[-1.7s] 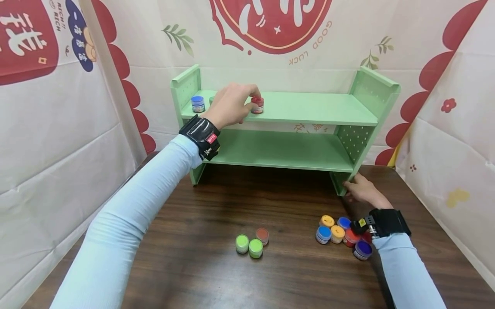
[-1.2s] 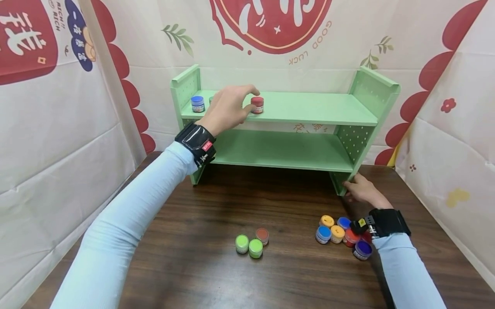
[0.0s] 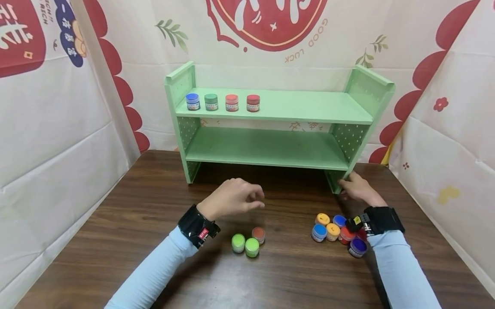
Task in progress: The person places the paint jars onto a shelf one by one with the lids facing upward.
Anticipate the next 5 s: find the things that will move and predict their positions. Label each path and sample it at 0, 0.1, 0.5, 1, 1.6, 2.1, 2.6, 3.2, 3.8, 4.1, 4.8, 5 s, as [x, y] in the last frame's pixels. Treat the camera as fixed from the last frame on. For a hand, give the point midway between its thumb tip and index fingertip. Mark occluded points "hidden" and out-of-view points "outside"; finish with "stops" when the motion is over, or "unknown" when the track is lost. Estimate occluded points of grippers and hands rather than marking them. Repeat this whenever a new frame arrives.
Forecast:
brown-lidded paint jar: [258, 234] [258, 234] [260, 237] [257, 230] [254, 220] [253, 213] [253, 211] [253, 211] [257, 186] [260, 166] [276, 122] [278, 108]
left hand: [271, 204] [269, 215] [268, 234] [268, 229] [264, 221] [261, 212] [261, 208] [261, 207] [267, 184] [271, 165] [287, 122] [289, 108]

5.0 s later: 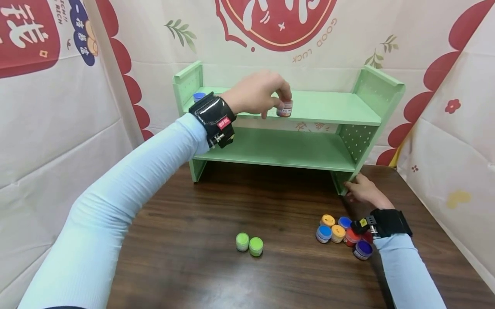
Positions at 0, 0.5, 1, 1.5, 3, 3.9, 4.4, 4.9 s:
lime green-lidded paint jar: [243, 241] [243, 241] [243, 241] [243, 241] [243, 242] [246, 222] [249, 218] [249, 218]
left hand: [296, 108] [298, 103] [297, 102] [298, 98] [246, 244] [252, 224] [257, 220] [258, 218]

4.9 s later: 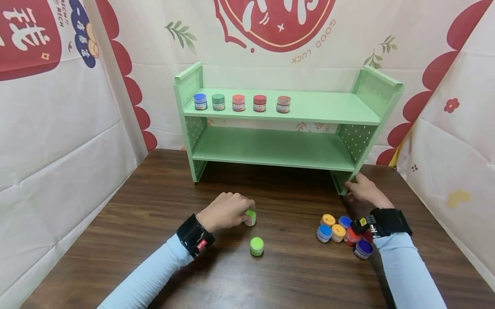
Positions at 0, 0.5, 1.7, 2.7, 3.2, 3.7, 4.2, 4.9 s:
lime green-lidded paint jar: [250, 218] [250, 217] [256, 208] [300, 115] [311, 104] stops
left hand: [259, 218] [260, 215] [265, 204] [310, 112] [322, 103] [322, 104] [320, 88] [288, 146]

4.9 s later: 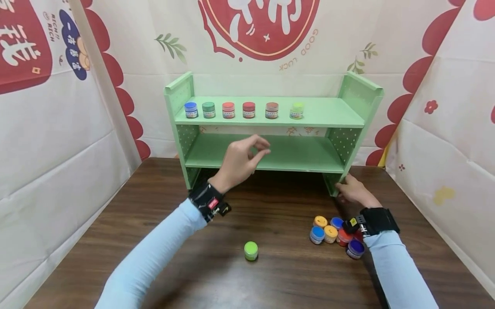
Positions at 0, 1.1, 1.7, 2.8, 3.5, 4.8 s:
lime green-lidded paint jar: [251, 251] [250, 251] [251, 250] [255, 231] [256, 227] [277, 174]
left hand: [276, 149] [259, 243] [258, 249] [265, 233] [266, 227] [288, 171]

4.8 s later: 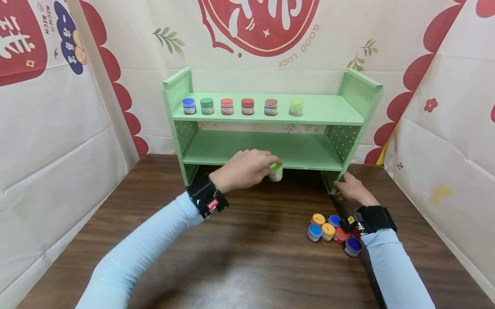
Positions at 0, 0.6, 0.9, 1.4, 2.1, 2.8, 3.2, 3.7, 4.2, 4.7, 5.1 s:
lime green-lidded paint jar: [275, 172] [310, 122] [316, 110] [321, 109] stops
left hand: [287, 169] [322, 119] [329, 108] [332, 106] [330, 104] [302, 127] [248, 145] [205, 143] [182, 145] [195, 165] [195, 172]

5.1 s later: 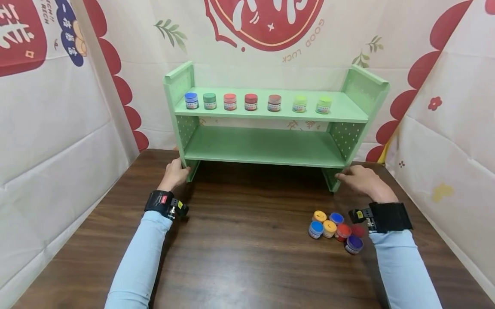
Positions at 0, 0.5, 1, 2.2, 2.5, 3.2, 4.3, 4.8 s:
yellow-lidded paint jar: [319, 218] [319, 218] [317, 217] [315, 212] [315, 213] [315, 213] [316, 207] [329, 169]
right hand: [346, 181] [326, 204] [323, 211] [317, 212] [318, 212] [320, 210] [322, 205] [337, 165]

